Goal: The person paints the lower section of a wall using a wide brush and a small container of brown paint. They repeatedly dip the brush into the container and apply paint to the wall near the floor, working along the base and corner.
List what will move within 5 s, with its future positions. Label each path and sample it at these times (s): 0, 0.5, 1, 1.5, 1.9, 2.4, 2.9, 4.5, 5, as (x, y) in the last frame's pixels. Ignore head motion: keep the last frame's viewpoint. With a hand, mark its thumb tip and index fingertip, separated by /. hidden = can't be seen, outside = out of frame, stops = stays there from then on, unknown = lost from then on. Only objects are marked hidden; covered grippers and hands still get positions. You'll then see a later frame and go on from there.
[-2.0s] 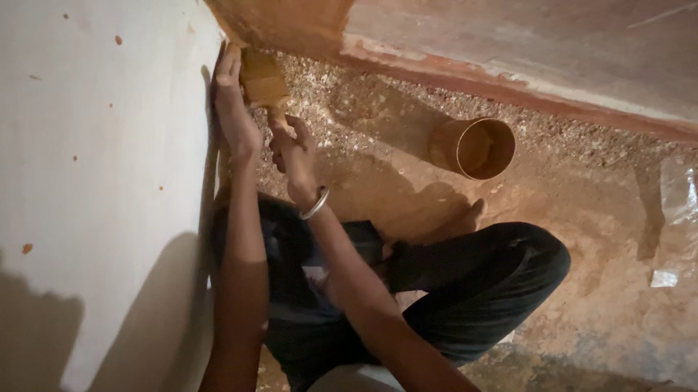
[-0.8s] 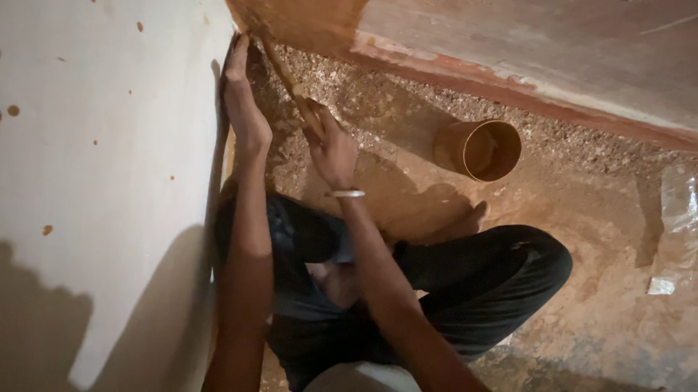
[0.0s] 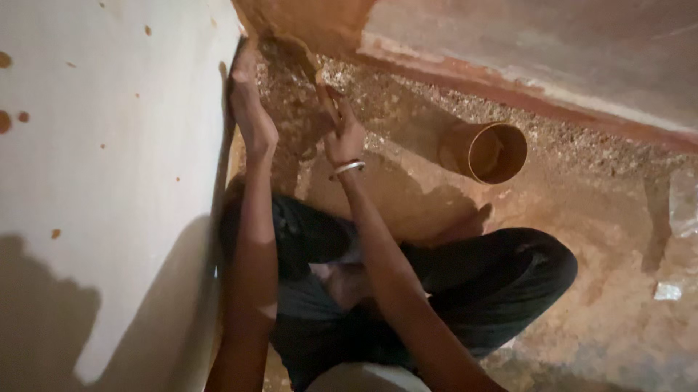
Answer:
wide paint brush: (312, 72) (358, 102) (285, 84) (376, 115) (306, 87) (321, 94) (374, 109) (377, 118) (522, 168)
left hand: (231, 76)/(243, 37) (234, 75)/(252, 36) (236, 81)/(247, 35) (240, 74)/(254, 36) (242, 79)/(248, 38) (243, 77)/(252, 36) (243, 74)/(255, 37) (287, 85)/(278, 64) (445, 146)/(440, 132)
right hand: (328, 115)/(336, 96) (343, 137)/(365, 122) (289, 126)/(299, 105) (351, 135)/(374, 128) (307, 133)/(315, 106) (313, 133)/(324, 116) (347, 134)/(367, 128) (386, 158)/(397, 139) (536, 172)/(536, 176)

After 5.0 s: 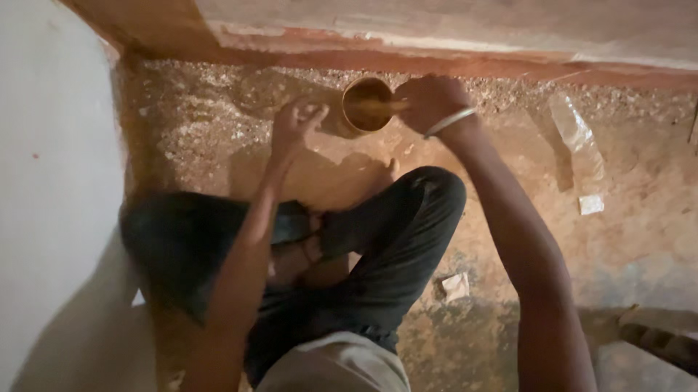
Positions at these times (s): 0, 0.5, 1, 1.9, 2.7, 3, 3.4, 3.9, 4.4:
wide paint brush: (384, 107) (367, 96) (371, 121) (386, 111) (409, 117) (416, 115) (396, 105) (414, 107) (418, 102)
left hand: (325, 111)/(321, 103) (344, 119)/(333, 118) (345, 117)/(339, 117) (346, 115)/(340, 115) (347, 115)/(340, 118) (348, 115)/(342, 116) (347, 115)/(334, 112) stops
right hand: (393, 105)/(401, 112) (383, 102)/(369, 97) (390, 118)/(391, 117) (407, 114)/(388, 109) (452, 121)/(421, 114) (457, 123)/(428, 113) (432, 97)/(423, 95) (453, 100)/(449, 98) (469, 108)/(449, 93)

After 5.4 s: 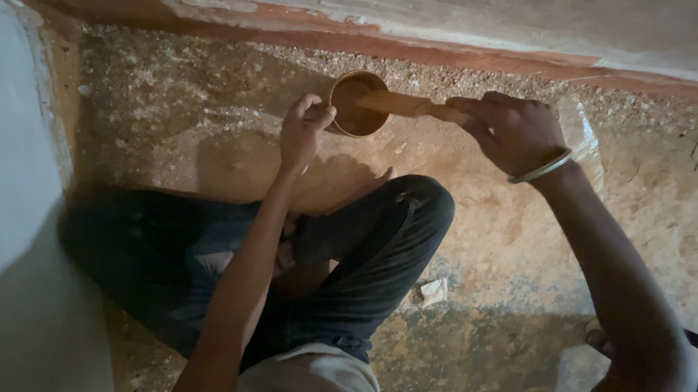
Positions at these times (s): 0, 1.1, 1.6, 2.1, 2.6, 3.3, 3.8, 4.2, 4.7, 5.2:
wide paint brush: (414, 107) (402, 115) (450, 109) (303, 85) (304, 79) (184, 81) (354, 98) (197, 80) (340, 95) (220, 81)
small round paint container: (359, 103) (359, 104) (397, 101) (412, 106) stops
left hand: (334, 109)/(324, 103) (332, 107)/(327, 113) (379, 100)/(368, 103) (235, 91)/(231, 87) (188, 65)/(199, 46) (122, 51)/(137, 24) (145, 50)/(163, 27) (106, 49)/(123, 18) (124, 48)/(148, 22) (121, 50)/(147, 22)
right hand: (460, 117)/(450, 103) (449, 122)/(431, 107) (490, 151)/(491, 125) (323, 155)/(337, 122) (298, 106)/(317, 87) (198, 122)/(210, 97) (335, 114)/(354, 111) (221, 127)/(223, 93) (321, 110)/(345, 105) (238, 106)/(250, 83)

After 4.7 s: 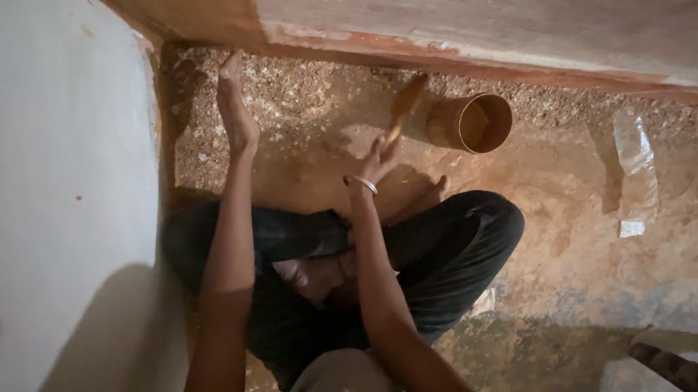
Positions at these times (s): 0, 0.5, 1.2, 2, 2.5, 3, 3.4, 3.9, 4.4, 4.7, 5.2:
wide paint brush: (402, 111) (293, 99) (324, 101) (277, 100) (367, 110) (264, 99) (392, 111) (306, 102) (383, 100) (314, 100) (368, 100)
left hand: (221, 74)/(234, 47) (220, 76)/(233, 47) (221, 76)/(234, 48) (196, 77)/(203, 44) (209, 73)/(223, 44) (203, 74)/(214, 43) (226, 72)/(240, 47) (222, 75)/(237, 47) (237, 77)/(248, 52) stops
right hand: (384, 126)/(405, 120) (309, 123)/(319, 100) (320, 142)/(337, 112) (274, 130)/(290, 105) (345, 140)/(364, 130) (281, 137)/(289, 106) (370, 130)/(392, 124) (311, 133)/(319, 105) (368, 124)/(388, 113) (325, 142)/(331, 109) (354, 130)/(376, 109)

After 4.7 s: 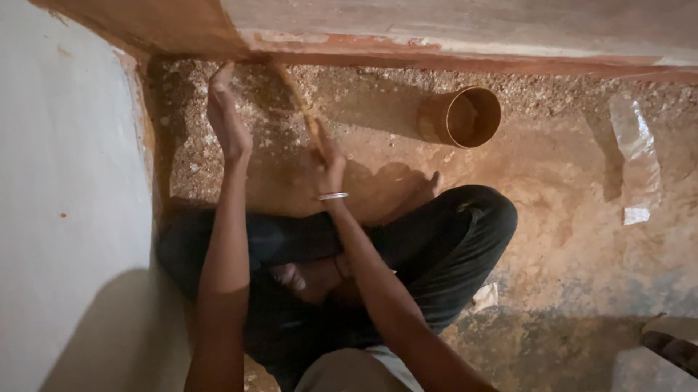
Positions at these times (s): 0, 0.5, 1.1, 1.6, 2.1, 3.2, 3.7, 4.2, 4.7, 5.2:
wide paint brush: (301, 103) (354, 101) (363, 101) (344, 104) (269, 103) (300, 102) (384, 103) (378, 99) (289, 106) (342, 104)
left hand: (214, 83)/(224, 58) (217, 84)/(229, 59) (216, 84)/(227, 58) (207, 85)/(219, 56) (198, 85)/(206, 58) (210, 86)/(223, 59) (225, 90)/(234, 63) (248, 82)/(257, 63) (242, 83)/(248, 61) (241, 78)/(245, 55)
right hand: (314, 144)/(318, 112) (342, 131)/(364, 109) (346, 129)/(371, 115) (334, 130)/(357, 119) (276, 142)/(284, 106) (301, 142)/(312, 111) (366, 127)/(394, 112) (368, 125)/(387, 108) (308, 143)/(311, 109) (338, 132)/(357, 102)

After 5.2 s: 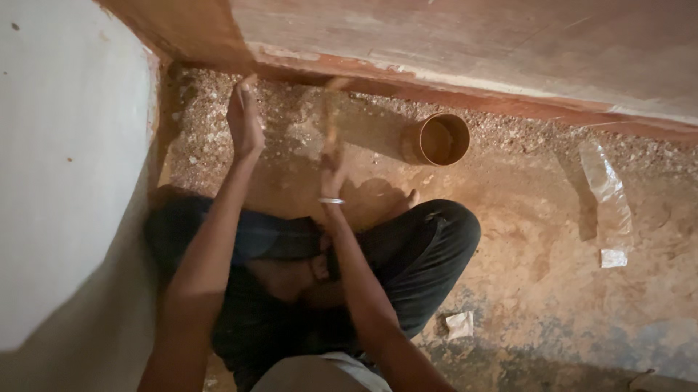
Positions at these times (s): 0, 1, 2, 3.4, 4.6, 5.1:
wide paint brush: (332, 118) (364, 133) (281, 116) (362, 126) (320, 118) (273, 126)
left hand: (244, 80)/(252, 67) (222, 93)/(220, 67) (210, 89)/(217, 67) (225, 91)/(233, 74) (218, 90)/(225, 69) (220, 90)/(227, 73)
right hand: (326, 142)/(345, 118) (337, 150)/(359, 140) (286, 152)/(293, 123) (340, 144)/(365, 139) (313, 143)/(332, 124) (293, 159)/(296, 125)

